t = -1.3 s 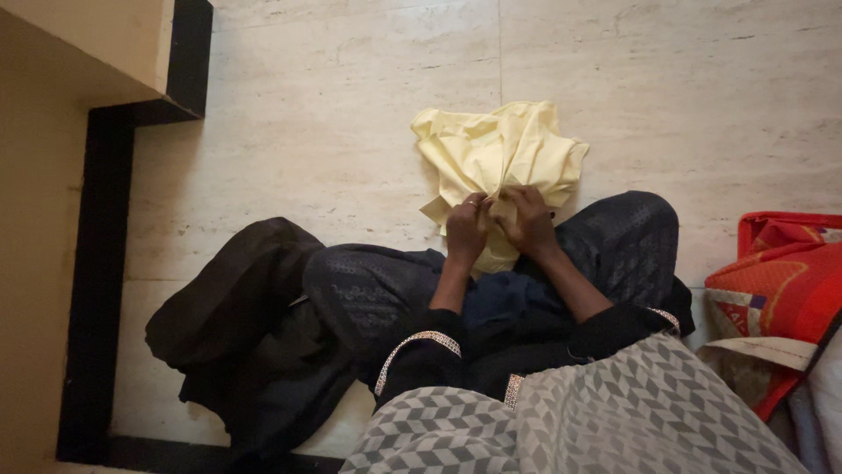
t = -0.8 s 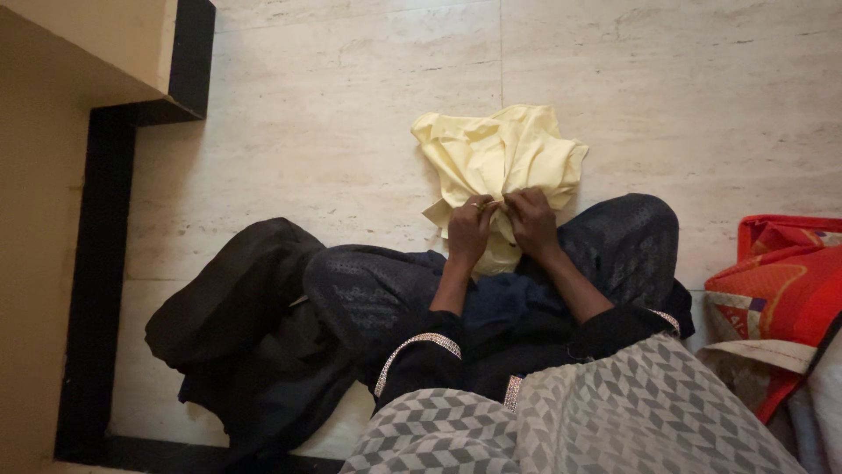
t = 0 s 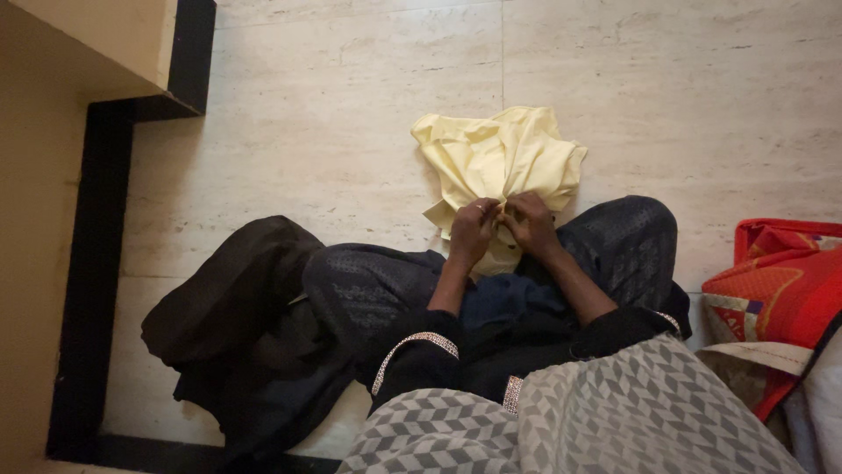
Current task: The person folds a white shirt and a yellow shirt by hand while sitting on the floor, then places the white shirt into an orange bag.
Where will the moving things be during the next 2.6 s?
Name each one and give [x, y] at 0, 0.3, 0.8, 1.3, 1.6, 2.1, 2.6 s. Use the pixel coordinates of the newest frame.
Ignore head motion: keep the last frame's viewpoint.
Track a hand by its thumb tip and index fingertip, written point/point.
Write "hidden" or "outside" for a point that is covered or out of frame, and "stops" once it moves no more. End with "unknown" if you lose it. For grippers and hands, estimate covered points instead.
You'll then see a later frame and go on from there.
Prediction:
yellow shirt: [501, 171] [502, 172] [503, 170] [502, 175] [499, 180] [495, 170] [487, 102]
left hand: [498, 210]/[497, 203] [499, 205]/[496, 205] [499, 206]/[498, 199] [494, 201]/[496, 197] [425, 194]/[427, 190] [487, 249]/[454, 188] [350, 131]/[327, 108]
right hand: [499, 218]/[506, 205] [499, 215]/[503, 204] [504, 216]/[508, 207] [524, 206]/[516, 205] [556, 190]/[558, 176] [502, 221]/[524, 161] [620, 70]/[602, 65]

